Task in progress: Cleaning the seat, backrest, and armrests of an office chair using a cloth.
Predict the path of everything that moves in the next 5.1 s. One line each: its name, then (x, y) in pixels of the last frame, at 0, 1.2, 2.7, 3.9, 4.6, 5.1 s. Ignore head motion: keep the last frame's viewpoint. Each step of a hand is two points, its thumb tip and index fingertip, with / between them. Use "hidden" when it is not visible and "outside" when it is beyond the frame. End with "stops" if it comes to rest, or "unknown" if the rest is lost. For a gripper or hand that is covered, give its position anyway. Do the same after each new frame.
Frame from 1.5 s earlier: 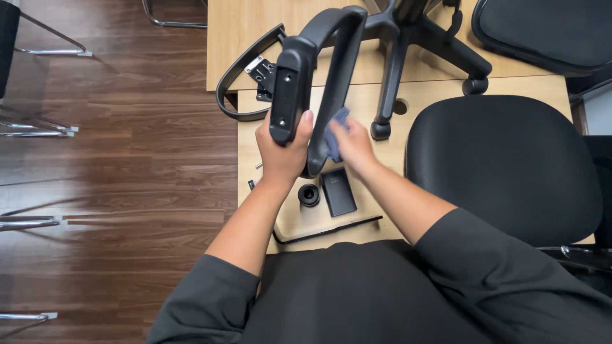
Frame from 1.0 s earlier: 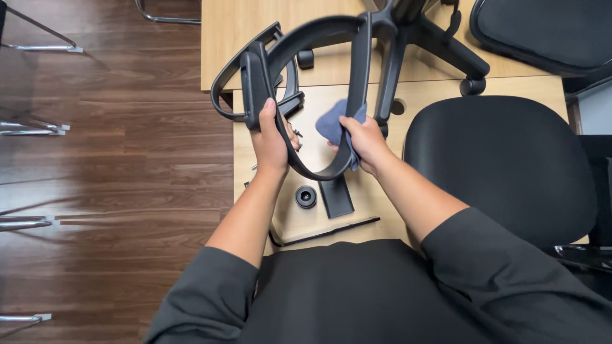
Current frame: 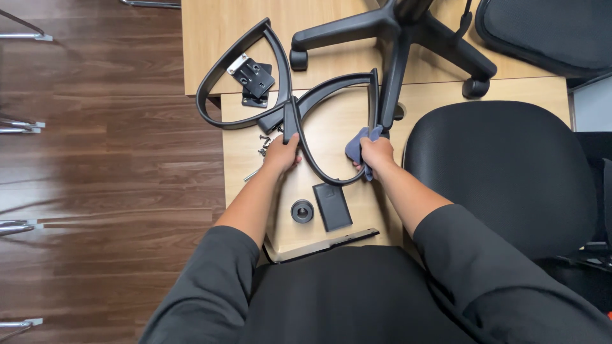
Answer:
black loop armrest: (244, 78) (241, 69) (276, 104) (286, 133) (251, 98) (293, 130)
blue cloth: (361, 147) (398, 110) (322, 44) (335, 36) (332, 132) (357, 58)
left hand: (297, 133)/(297, 143) (286, 113)/(276, 104) (211, 125)/(237, 110) (223, 132)/(253, 131) (208, 120)/(223, 112) (223, 132)/(251, 136)
right hand: (363, 137)/(359, 148) (416, 108)/(405, 108) (342, 31)/(322, 66) (345, 28)/(345, 21) (331, 139)/(337, 132) (347, 18)/(323, 40)

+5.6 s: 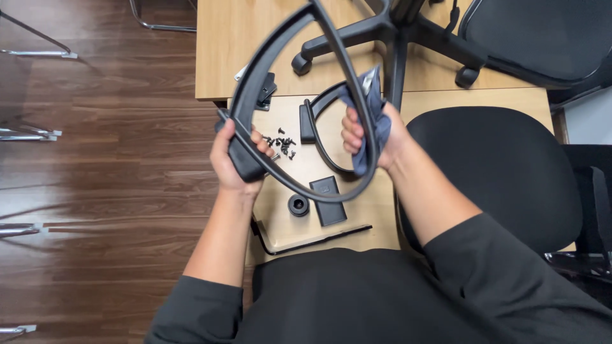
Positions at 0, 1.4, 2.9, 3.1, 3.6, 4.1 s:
black loop armrest: (296, 107) (323, 110) (326, 115) (316, 114) (306, 110) (317, 106)
blue cloth: (371, 119) (279, 159) (324, 185) (341, 186) (362, 174) (320, 136)
left hand: (229, 122)/(251, 130) (264, 127)/(280, 130) (271, 126)/(279, 132) (262, 123)/(274, 128) (248, 116)/(266, 125) (267, 120)/(279, 123)
right hand: (362, 100)/(358, 119) (277, 146)/(278, 134) (307, 190)/(309, 189) (328, 210)/(341, 190) (364, 203)/(367, 171) (352, 97)/(324, 111)

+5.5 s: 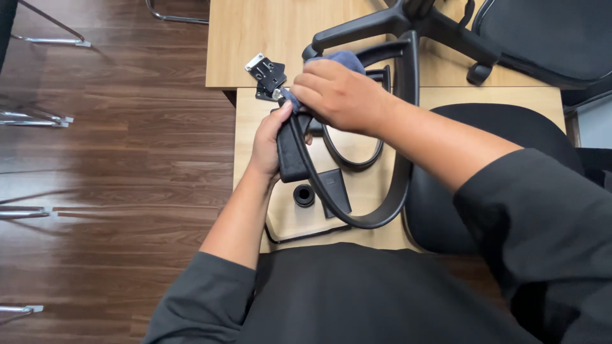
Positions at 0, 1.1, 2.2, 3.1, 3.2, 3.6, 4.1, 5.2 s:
black loop armrest: (349, 134) (349, 90) (354, 73) (358, 92) (355, 90) (357, 90) (363, 98) (316, 87)
blue cloth: (337, 67) (320, 81) (329, 77) (386, 49) (360, 54) (335, 84) (414, 73) (401, 129)
left hand: (286, 103)/(308, 118) (307, 97)/(317, 103) (327, 105)/(321, 108) (342, 146)/(312, 139) (339, 143)/(312, 135) (338, 145)/(310, 134) (344, 164)/(316, 148) (262, 123)/(262, 116)
right hand: (308, 107)/(296, 88) (325, 76)/(330, 77) (344, 67)/(338, 70) (374, 29)/(375, 36) (354, 46)/(358, 52) (329, 78)/(332, 81) (384, 26)/(388, 38) (378, 99)/(379, 100)

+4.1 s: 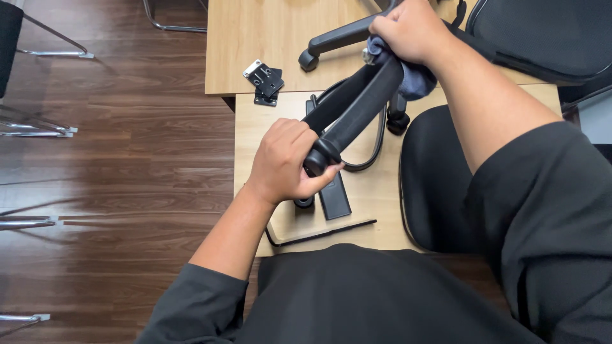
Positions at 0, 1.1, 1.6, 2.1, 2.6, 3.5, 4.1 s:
black loop armrest: (356, 100) (309, 91) (326, 102) (323, 109) (334, 136) (295, 97) (313, 103)
blue cloth: (406, 73) (396, 129) (396, 99) (373, 119) (373, 92) (372, 109) (306, 145)
left hand: (337, 167)/(308, 152) (255, 128)/(256, 121) (282, 141)/(274, 136) (284, 140)/(271, 135) (286, 153)/(281, 144) (238, 127)/(249, 134) (254, 128)/(262, 134)
right hand: (374, 27)/(379, 39) (371, 100)/(373, 101) (377, 42)/(376, 59) (372, 88)/(366, 117) (362, 46)/(352, 69) (367, 128)/(372, 103) (298, 173)/(292, 146)

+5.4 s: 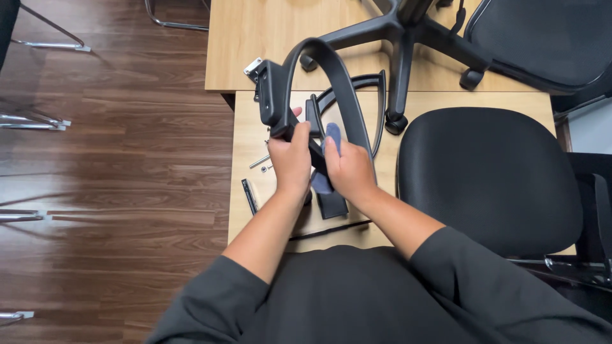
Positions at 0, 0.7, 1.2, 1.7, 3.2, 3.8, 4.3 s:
black loop armrest: (316, 110) (343, 145) (340, 153) (336, 153) (354, 136) (337, 101) (347, 123)
blue cloth: (327, 158) (321, 65) (286, 97) (359, 86) (321, 103) (390, 115) (390, 114)
left hand: (307, 121)/(298, 114) (315, 134)/(319, 124) (330, 148)/(329, 135) (317, 151)/(313, 142) (330, 155)/(329, 139) (274, 110)/(281, 109) (315, 135)/(319, 156)
right hand: (329, 141)/(330, 153) (308, 97)/(306, 74) (301, 81)/(296, 83) (354, 79)/(360, 86) (327, 109)/(341, 120) (407, 85)/(393, 93) (385, 113)/(394, 116)

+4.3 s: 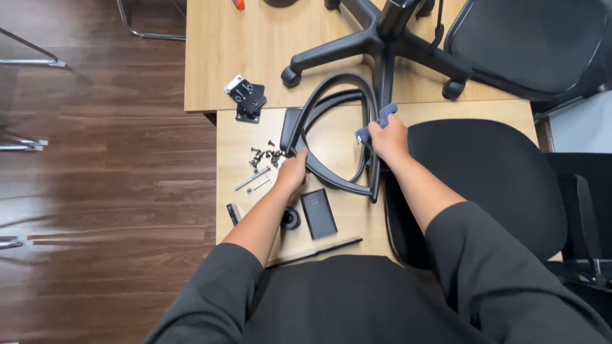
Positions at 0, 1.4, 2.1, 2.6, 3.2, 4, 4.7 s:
black loop armrest: (335, 136) (336, 121) stops
blue cloth: (377, 124) (356, 114) (342, 115) (340, 120) (351, 98) (349, 109) (370, 113)
black metal hinge plate with silver end: (245, 94) (246, 60) (253, 50) (340, 78) (354, 113) (343, 116) (344, 111)
left hand: (303, 149)/(309, 170) (259, 93)/(236, 91) (266, 89)/(237, 74) (347, 144)/(344, 121) (329, 128)/(328, 124) (313, 137)/(313, 140) (317, 146)/(314, 148)
right hand: (372, 124)/(381, 126) (381, 94)/(360, 92) (365, 98)/(343, 96) (367, 99)/(340, 114) (343, 93)/(344, 108) (349, 108)/(355, 107) (384, 91)/(371, 101)

